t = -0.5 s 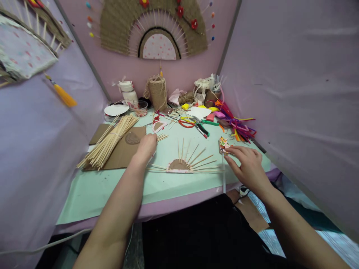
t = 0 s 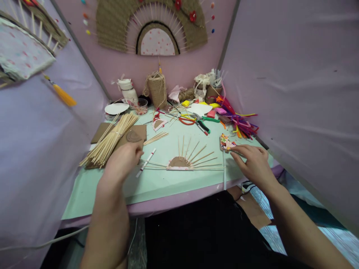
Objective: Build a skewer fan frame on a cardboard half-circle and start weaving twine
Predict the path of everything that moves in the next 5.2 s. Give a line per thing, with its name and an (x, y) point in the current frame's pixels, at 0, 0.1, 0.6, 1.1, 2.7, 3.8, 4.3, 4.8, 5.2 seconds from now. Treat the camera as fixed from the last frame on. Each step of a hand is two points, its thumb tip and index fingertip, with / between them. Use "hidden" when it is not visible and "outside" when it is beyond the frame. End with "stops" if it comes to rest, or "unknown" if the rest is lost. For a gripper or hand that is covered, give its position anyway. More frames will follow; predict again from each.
floral hot glue gun: (228, 144) (228, 144) (228, 144) (228, 144) (232, 153) (210, 154) (215, 155) (220, 156) (231, 150)
white marker pen: (146, 163) (146, 163) (152, 160) (152, 159) (152, 153) stops
left hand: (140, 153)/(140, 157) (135, 168)/(135, 168) (142, 172)/(144, 170) (142, 170)/(144, 170) (157, 136)/(159, 137) (158, 126)/(157, 129) (164, 139)/(165, 139) (166, 134)/(168, 132) (176, 108)/(172, 102)
right hand: (233, 152)/(230, 150) (233, 152)/(230, 151) (231, 154)/(228, 152) (233, 153)/(230, 151) (228, 163)/(232, 172) (207, 165)/(214, 172) unknown

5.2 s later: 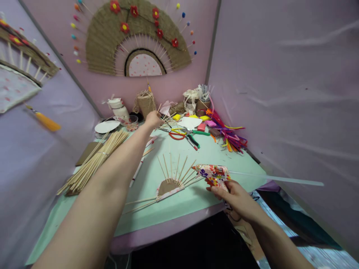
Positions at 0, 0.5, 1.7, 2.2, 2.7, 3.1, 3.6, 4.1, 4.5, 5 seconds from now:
floral hot glue gun: (214, 174) (209, 174) (192, 194) (179, 196) (179, 195) (177, 196) (174, 199) (174, 198) (172, 183) (191, 179)
cardboard half-circle fan frame with skewers: (169, 188) (169, 188) (169, 188) (169, 188) (165, 191) (163, 192) (163, 194) (163, 193) (167, 182) (170, 180)
white marker pen: (136, 173) (136, 173) (140, 164) (113, 197) (118, 212) (118, 210) (121, 208) (135, 202) (143, 185) (140, 189)
short wooden skewer: (159, 109) hidden hidden (108, 186) (109, 206) (111, 220) (111, 227) (116, 218) (125, 196) (155, 214)
right hand: (210, 184)/(208, 186) (205, 185)/(203, 186) (185, 204)/(185, 197) (178, 203)/(174, 192) (176, 201)/(173, 192) (176, 203)/(169, 190) (174, 207)/(167, 191) (173, 205)/(168, 190) (172, 190)/(170, 182) (188, 186)/(188, 179)

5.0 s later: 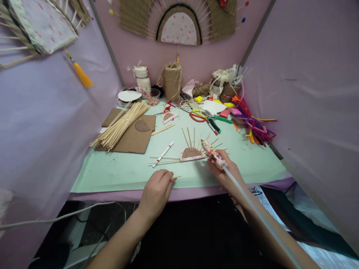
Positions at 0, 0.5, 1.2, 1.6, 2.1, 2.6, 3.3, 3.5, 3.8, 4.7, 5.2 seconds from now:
floral hot glue gun: (214, 155) (200, 167) (193, 163) (216, 149) (210, 149) (196, 147) (185, 145) (185, 145) (185, 145) (186, 146) (202, 137)
short wooden skewer: (175, 178) (156, 176) (160, 174) (166, 155) (173, 134) (166, 134) (164, 134) (164, 134) (164, 134) (165, 135) (170, 139)
left hand: (171, 177)/(172, 176) (156, 177)/(157, 168) (160, 175)/(161, 167) unknown
right hand: (210, 161)/(209, 155) (200, 170)/(193, 162) (195, 167)/(189, 159) (209, 157)/(206, 152) (202, 157)/(207, 165) (193, 153)/(205, 161) (184, 152)/(200, 157) (183, 152)/(199, 157) (183, 152)/(199, 156) (187, 153)/(202, 157) (200, 147)/(215, 154)

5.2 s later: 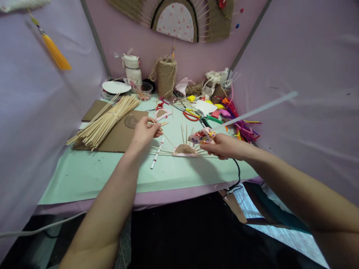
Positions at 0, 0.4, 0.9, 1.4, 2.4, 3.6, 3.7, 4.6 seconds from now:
floral hot glue gun: (203, 137) (246, 144) (245, 151) (250, 154) stops
short wooden skewer: (165, 137) (169, 140) (168, 142) (166, 145) (165, 145) (163, 143) (164, 143) (166, 145)
left hand: (160, 124)/(156, 123) (162, 130)/(157, 126) (162, 133)/(157, 132) (156, 137)/(158, 138) (153, 137)/(155, 141) (148, 129)/(151, 128) (151, 132)/(154, 132) (153, 138)/(158, 141)
right hand: (199, 146)/(212, 153) (244, 154)/(246, 150) (244, 156)/(246, 146) (190, 162)/(184, 155) (182, 164)/(180, 154) stops

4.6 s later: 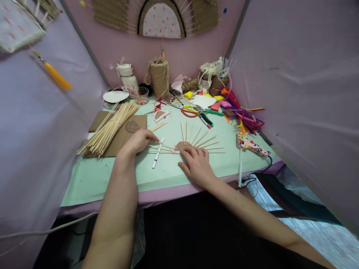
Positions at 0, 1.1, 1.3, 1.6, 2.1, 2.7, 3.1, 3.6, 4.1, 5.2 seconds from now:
floral hot glue gun: (250, 144) (250, 144) (250, 144) (250, 144) (250, 144) (250, 144) (250, 144) (250, 144) (250, 143) (189, 141)
short wooden skewer: (159, 127) (159, 127) (159, 127) (159, 127) (159, 127) (159, 124) (156, 108) (155, 111) (156, 115) (166, 135)
left hand: (152, 140)/(158, 142) (151, 133)/(155, 132) (149, 134)/(152, 133) (143, 127)/(146, 126) (145, 129)/(147, 129) (151, 128)/(151, 129) (155, 113)/(155, 109) (158, 113)/(155, 111) (159, 113)/(155, 115) (166, 127)/(164, 118)
right hand: (180, 162)/(180, 152) (181, 162)/(181, 152) (181, 161)/(181, 151) (182, 161)/(182, 151) (182, 161)/(182, 153) (183, 160)/(182, 154) (183, 161)/(181, 154) (239, 140)/(236, 135) (254, 149)/(251, 140) (189, 145)/(199, 156)

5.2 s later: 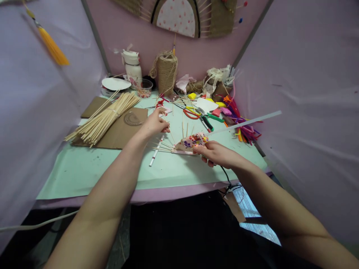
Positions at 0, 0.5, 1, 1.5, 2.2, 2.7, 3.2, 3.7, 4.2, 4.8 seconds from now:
floral hot glue gun: (193, 143) (184, 141) (184, 143) (184, 143) (232, 140) (240, 147) (249, 155) stops
short wooden skewer: (169, 133) (167, 130) (166, 131) (167, 133) (170, 135) (170, 137) (170, 137) (168, 140) stops
left hand: (169, 125)/(167, 115) (167, 123)/(164, 113) (167, 123)/(163, 113) (168, 124)/(165, 114) (169, 126)/(168, 118) (164, 128)/(161, 121) (164, 129)/(160, 125) (163, 133)/(154, 132) stops
right hand: (192, 147)/(200, 159) (183, 145)/(199, 158) (183, 147)/(197, 157) (184, 148)/(201, 157) (222, 146)/(228, 154) unknown

